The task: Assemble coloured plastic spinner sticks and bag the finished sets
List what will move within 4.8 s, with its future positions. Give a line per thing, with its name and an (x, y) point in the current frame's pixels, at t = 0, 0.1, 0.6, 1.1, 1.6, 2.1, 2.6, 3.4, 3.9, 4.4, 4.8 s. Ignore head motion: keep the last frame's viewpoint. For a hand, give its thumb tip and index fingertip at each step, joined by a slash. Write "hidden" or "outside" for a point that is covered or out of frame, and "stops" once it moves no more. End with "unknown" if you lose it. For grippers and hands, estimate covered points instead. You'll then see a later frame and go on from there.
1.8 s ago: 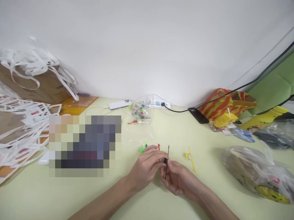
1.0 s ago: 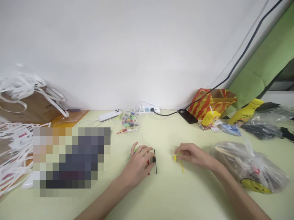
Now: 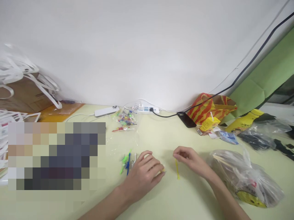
yellow spinner stick: (177, 167) (177, 167) (175, 168) (174, 164) (167, 176) (168, 177) (166, 172) (163, 170) (166, 159) (166, 156) (163, 140)
yellow and clear spinner base: (166, 165) (165, 165) (160, 164) (162, 165) (167, 174) (166, 174) (165, 171) (161, 170) (166, 159) (167, 157) (162, 141)
small clear plastic bag: (121, 145) (121, 145) (121, 145) (121, 145) (121, 145) (121, 145) (121, 145) (125, 143) (134, 147) stops
left hand: (163, 171)/(165, 172) (162, 169)/(163, 173) (157, 166)/(160, 170) (157, 168)/(163, 165) (164, 178)/(168, 172) (163, 179)/(168, 172) (163, 174)/(168, 170) (128, 141)/(129, 140) (135, 153)/(137, 148) (134, 151)/(136, 144) (137, 156)/(138, 141)
right hand: (173, 158)/(174, 162) (177, 158)/(178, 161) (178, 166)/(176, 170) (174, 163)/(173, 167) (170, 173)/(168, 175) (168, 172)/(168, 171) (167, 167)/(168, 159) (166, 184)/(175, 185) (176, 164)/(174, 168) (175, 153)/(172, 156) (169, 142)/(169, 144)

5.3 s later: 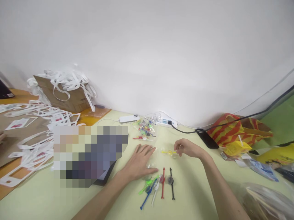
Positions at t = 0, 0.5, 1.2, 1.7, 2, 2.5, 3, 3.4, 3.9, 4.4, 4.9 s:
black spinner stick: (171, 182) (171, 182) (171, 182) (171, 182) (171, 182) (171, 182) (171, 182) (171, 182) (171, 182) (173, 184) (180, 175)
yellow spinner stick: (170, 152) (165, 154) (166, 155) (158, 153) (155, 150) hidden hidden hidden hidden hidden hidden
yellow and clear spinner base: (171, 154) (165, 156) (166, 156) (158, 156) (155, 152) hidden hidden hidden hidden hidden hidden
small clear plastic bag: (155, 158) (160, 158) (159, 158) (159, 158) (156, 158) (157, 159) (158, 160) (158, 159) (161, 158) stops
left hand: (157, 172)/(157, 150) (158, 170)/(160, 149) (157, 167)/(160, 147) (158, 164)/(159, 145) (156, 164)/(157, 146) (157, 166)/(160, 147) stops
right hand: (179, 153)/(177, 152) (172, 152)/(171, 150) (174, 151)/(174, 148) (165, 148)/(164, 147) (161, 151)/(156, 148) (157, 150)/(161, 144) (157, 152)/(163, 143) (159, 159)/(158, 145) (168, 151)/(167, 146) (169, 183)/(174, 176) (187, 180)/(186, 176)

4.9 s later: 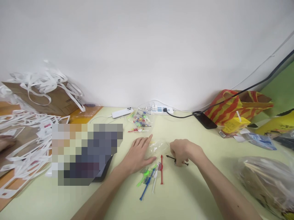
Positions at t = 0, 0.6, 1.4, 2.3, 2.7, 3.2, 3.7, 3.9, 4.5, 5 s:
black spinner stick: (177, 160) (170, 140) (163, 146) (156, 148) (155, 148) (155, 148) (154, 148) (154, 147) (151, 147) (151, 145)
right hand: (184, 165)/(182, 162) (175, 143)/(172, 142) (172, 143)/(167, 145) (166, 147)/(165, 147) (164, 147)/(164, 146) (163, 146)/(162, 146) (163, 144)/(164, 143) (163, 145)/(164, 143) (158, 147)/(160, 144) (157, 144)/(160, 142)

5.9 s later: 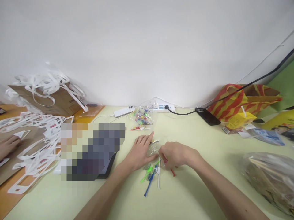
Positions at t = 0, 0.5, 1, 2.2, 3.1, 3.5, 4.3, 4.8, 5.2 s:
red spinner stick: (169, 166) (176, 137) (161, 144) (153, 147) (152, 149) stops
green spinner stick: (149, 170) (149, 170) (149, 170) (149, 170) (149, 170) (146, 176) (157, 147) (168, 143) (172, 137)
left hand: (158, 155)/(155, 132) (158, 155)/(155, 133) (158, 155)/(155, 133) (157, 155)/(154, 132) (158, 155)/(155, 132) (152, 154)/(153, 132) (157, 156)/(155, 133) stops
right hand: (171, 168)/(170, 165) (178, 144)/(172, 142) (172, 144)/(165, 139) (163, 146)/(162, 146) (166, 142)/(168, 142) (149, 172)/(156, 169) (161, 144)/(161, 147) (171, 140)/(170, 143) (174, 135)/(172, 138)

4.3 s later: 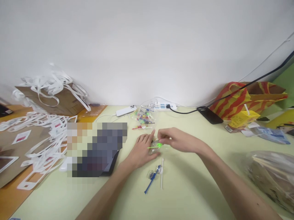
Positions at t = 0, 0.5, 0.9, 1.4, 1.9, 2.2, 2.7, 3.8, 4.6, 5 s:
green spinner stick: (158, 145) (170, 142) (174, 135) (163, 146) (163, 146) (162, 146) (153, 146) (152, 149) stops
white spinner stick: (162, 172) (162, 172) (162, 172) (162, 172) (162, 172) (162, 172) (162, 172) (165, 176) (165, 144) (161, 147)
right hand: (163, 142)/(163, 146) (173, 139)/(172, 141) (175, 134)/(173, 137) (164, 142)/(163, 144) (174, 145)/(171, 145) (173, 145)/(170, 146) (165, 147)/(161, 148) (167, 173)/(162, 171) (169, 145)/(164, 144) (166, 148)/(163, 149)

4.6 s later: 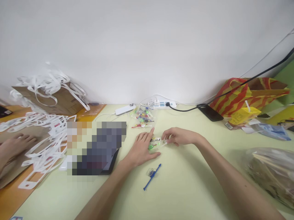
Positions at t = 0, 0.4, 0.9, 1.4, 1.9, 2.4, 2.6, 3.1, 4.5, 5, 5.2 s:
white spinner stick: (164, 142) (160, 145) (159, 148) (160, 149) (155, 149) stops
blue spinner stick: (153, 175) (153, 175) (153, 175) (153, 175) (153, 175) (152, 176) (151, 183) (177, 135) (167, 142) (160, 141) (156, 142)
right hand: (169, 143)/(164, 142) (166, 147)/(163, 147) (166, 149)/(163, 150) (172, 148)/(169, 146) (164, 150)/(166, 149) (151, 189)/(150, 171) (155, 181)/(153, 182) (173, 136)/(172, 137) (177, 149)/(176, 148) (168, 142)/(169, 145) (163, 142)/(164, 145)

